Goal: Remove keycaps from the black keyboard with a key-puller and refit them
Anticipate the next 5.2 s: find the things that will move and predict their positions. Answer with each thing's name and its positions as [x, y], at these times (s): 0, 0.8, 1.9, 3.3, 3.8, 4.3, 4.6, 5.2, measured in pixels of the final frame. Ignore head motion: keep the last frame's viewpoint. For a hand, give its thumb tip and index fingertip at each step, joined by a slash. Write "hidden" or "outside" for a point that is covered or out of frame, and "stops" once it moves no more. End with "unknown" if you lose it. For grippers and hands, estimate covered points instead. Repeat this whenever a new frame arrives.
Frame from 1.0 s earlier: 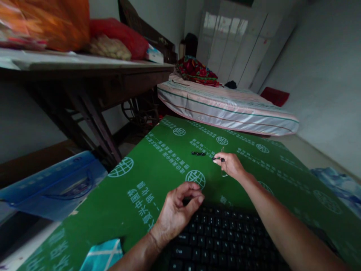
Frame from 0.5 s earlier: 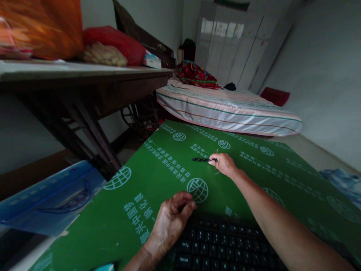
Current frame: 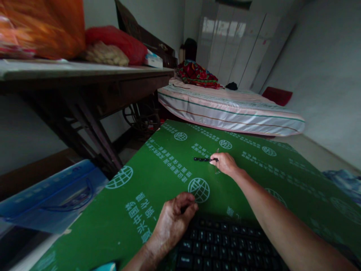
wire key-puller with black grip: [216, 160] hidden [250, 211] [247, 212] [229, 208] [236, 211] [235, 211] [235, 217]
left hand: [198, 206]/[196, 204] [198, 206]/[197, 205] [210, 217]/[212, 216] [216, 225]/[221, 221] [218, 222]/[223, 222] [221, 227]/[225, 226] [225, 227]/[224, 230] [222, 225]/[226, 225]

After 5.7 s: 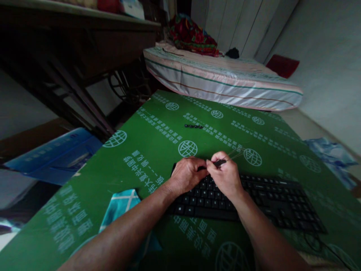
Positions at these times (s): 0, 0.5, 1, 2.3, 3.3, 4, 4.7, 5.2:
wire key-puller with black grip: [219, 163] [222, 163] [238, 156] [217, 169] [209, 128] stops
black keycap: [203, 168] [201, 166] [201, 162] [203, 161] [202, 128] stops
left hand: [206, 171]/[206, 175] [205, 171]/[206, 172] [205, 166]/[205, 164] [205, 165]/[201, 155] [182, 151]/[182, 153] stops
right hand: [207, 162]/[213, 165] [206, 162]/[211, 168] [226, 150]/[215, 147] [207, 165]/[203, 162] [203, 132]/[202, 130] stops

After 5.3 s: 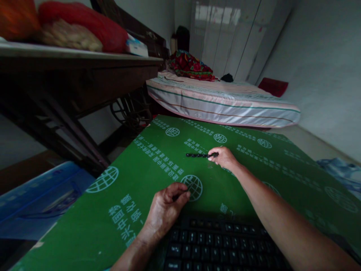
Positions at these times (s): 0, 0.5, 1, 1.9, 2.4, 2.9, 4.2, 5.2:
wire key-puller with black grip: [215, 154] [220, 152] [268, 186] [263, 220] [251, 220] [250, 219] [258, 211] [265, 211]
left hand: [190, 194]/[187, 192] [190, 195]/[188, 192] [195, 196]/[191, 192] [212, 209]/[212, 205] [227, 229]/[232, 228] [227, 230]/[231, 229] [233, 224]/[235, 228] [230, 225]/[237, 226]
right hand: [209, 160]/[207, 156] [211, 151]/[212, 151] [249, 178]/[243, 184] [239, 215]/[246, 231] [232, 218]/[242, 234] [233, 218]/[244, 233] [239, 211]/[244, 225] [246, 214]/[243, 223]

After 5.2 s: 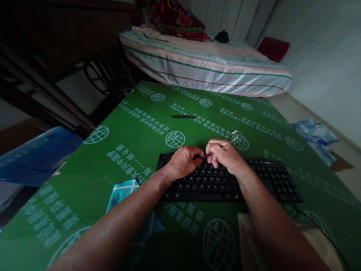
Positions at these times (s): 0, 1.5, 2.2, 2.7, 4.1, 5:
wire key-puller with black grip: [222, 146] [218, 148] [215, 148] [222, 145] [214, 148] [211, 158]
left hand: [199, 160]/[204, 161] [198, 160]/[202, 162] [192, 157]/[202, 156] [193, 157]/[202, 155] [198, 161]/[207, 160] [202, 147]/[203, 148]
right hand: [209, 150]/[207, 155] [206, 151]/[205, 158] [205, 151]/[204, 156] [205, 145]/[208, 153] [199, 147]/[206, 157] [198, 169]/[210, 177]

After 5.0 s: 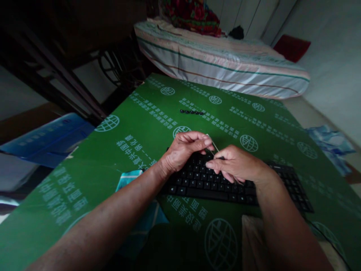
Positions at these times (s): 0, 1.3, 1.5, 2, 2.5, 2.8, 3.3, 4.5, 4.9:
wire key-puller with black grip: [220, 156] [229, 144] [230, 144] [232, 146] [230, 148] [229, 149] [222, 146] stops
left hand: [212, 144]/[212, 145] [204, 143]/[202, 146] [203, 143]/[200, 147] [209, 153]/[209, 157] [208, 158]/[211, 162] [206, 158]/[209, 161] [206, 158]/[212, 159] [205, 156]/[207, 162] [206, 157]/[210, 160]
right hand: [205, 165]/[217, 174] [212, 143]/[211, 143] [211, 144]/[210, 145] [214, 150]/[215, 151] [215, 153]/[215, 155] [213, 155]/[214, 157] [209, 151]/[211, 155] [211, 150]/[211, 157] [213, 150]/[213, 157]

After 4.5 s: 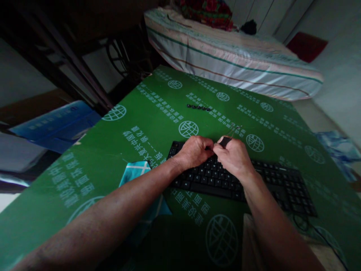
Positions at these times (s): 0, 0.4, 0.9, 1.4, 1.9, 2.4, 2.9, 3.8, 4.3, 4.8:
wire key-puller with black grip: [225, 142] [227, 142] [227, 144] [230, 143] [227, 144] [226, 143] [227, 142] [232, 141] [237, 137] [235, 137]
left hand: [210, 152]/[211, 158] [210, 153]/[215, 156] [210, 154]/[217, 156] [210, 156]/[218, 156] [209, 157]/[217, 156] [209, 154]/[215, 155] [211, 152]/[212, 157] [211, 153]/[215, 154] [214, 154]/[220, 152] [215, 154]/[219, 152]

